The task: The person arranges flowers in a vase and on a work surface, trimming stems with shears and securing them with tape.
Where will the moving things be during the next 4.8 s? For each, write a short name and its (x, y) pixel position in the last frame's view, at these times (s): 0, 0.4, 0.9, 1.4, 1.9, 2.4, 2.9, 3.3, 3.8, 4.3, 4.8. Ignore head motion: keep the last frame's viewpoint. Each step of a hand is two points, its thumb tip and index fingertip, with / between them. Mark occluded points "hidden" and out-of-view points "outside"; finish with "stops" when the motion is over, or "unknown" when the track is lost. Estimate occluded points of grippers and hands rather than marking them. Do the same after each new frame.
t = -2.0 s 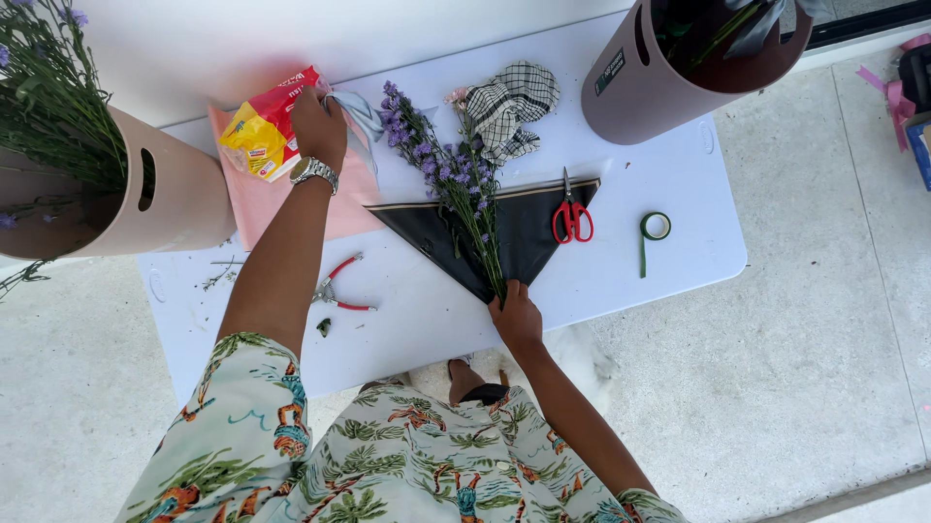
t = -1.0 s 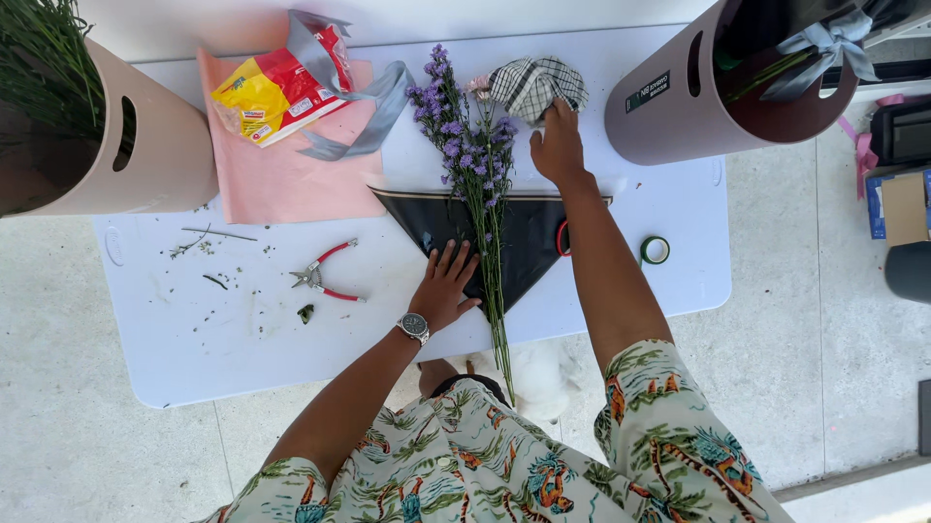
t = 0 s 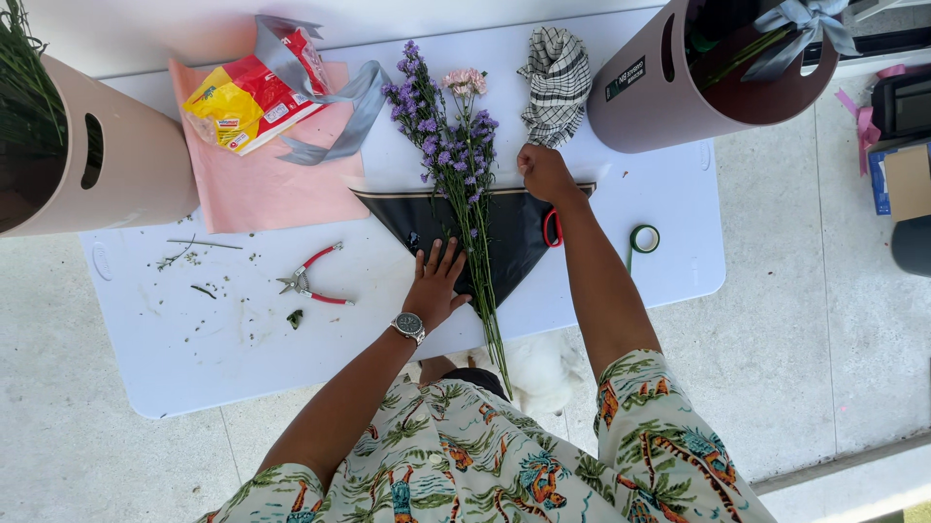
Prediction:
left hand: (471, 294)/(467, 252) (472, 293)/(466, 252) (472, 294)/(467, 252) (473, 294)/(467, 252) (474, 293)/(462, 248) (443, 274)/(417, 229) (457, 261)/(426, 220) (430, 306)/(425, 271) (285, 392)/(288, 386) (41, 328)/(32, 310) outside
right hand: (520, 165)/(519, 167) (514, 169)/(510, 166) (516, 164)/(513, 163) (519, 161)/(516, 162) (499, 201)/(511, 169) (471, 255)/(485, 241) (479, 241)/(508, 221) (551, 224)/(585, 205) (421, 298)/(415, 291) (264, 287)/(254, 283) outside

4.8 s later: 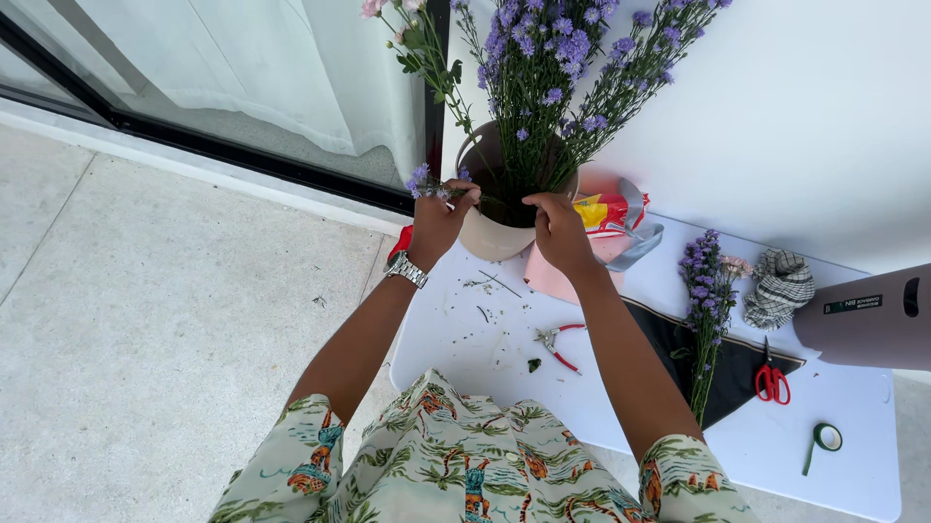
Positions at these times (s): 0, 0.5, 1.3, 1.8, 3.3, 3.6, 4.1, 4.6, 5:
single purple flower stem: (441, 189) (463, 117) (504, 157) (481, 118) (477, 112) (464, 118) (452, 118) (405, 142) (383, 228)
left hand: (475, 189)/(477, 187) (473, 159)/(467, 129) (486, 196)/(486, 155) (483, 148)/(482, 144) (477, 158)/(468, 158) (474, 159)/(462, 159) (465, 157)/(451, 157) (452, 197)/(431, 191) (462, 215)/(456, 195)
right hand: (540, 211)/(524, 200) (491, 181)/(485, 191) (491, 170)/(499, 164) (490, 184)/(492, 174) (475, 180)/(471, 170) (462, 197)/(456, 185) (459, 194)/(455, 183) (474, 185)/(465, 173) (476, 209)/(464, 198)

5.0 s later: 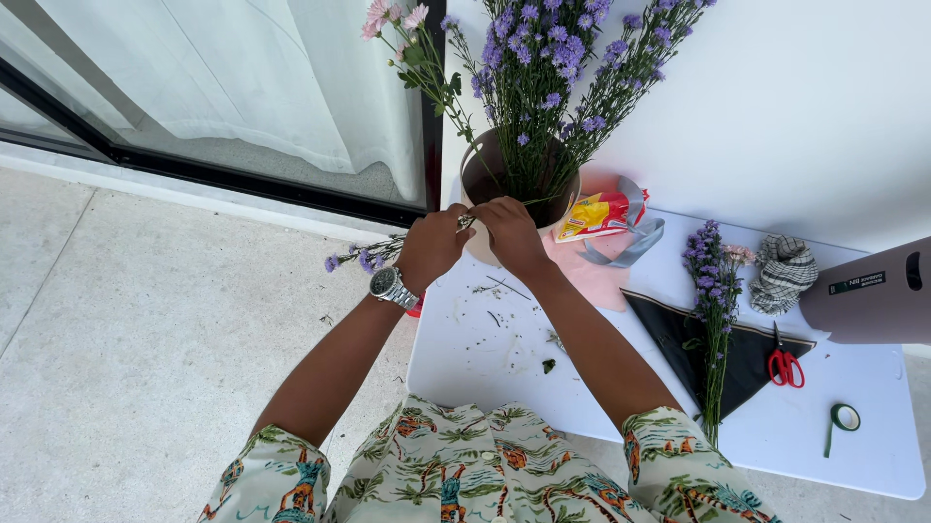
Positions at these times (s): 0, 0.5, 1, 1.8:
single purple flower stem: (393, 247) (382, 228) (456, 133) (506, 127)
left hand: (472, 229)/(465, 209) (466, 212)/(465, 211) (496, 183)/(506, 177) (495, 188)/(493, 192)
right hand: (484, 221)/(472, 212) (493, 221)/(487, 197) (496, 206)/(497, 197) (505, 205)/(505, 194)

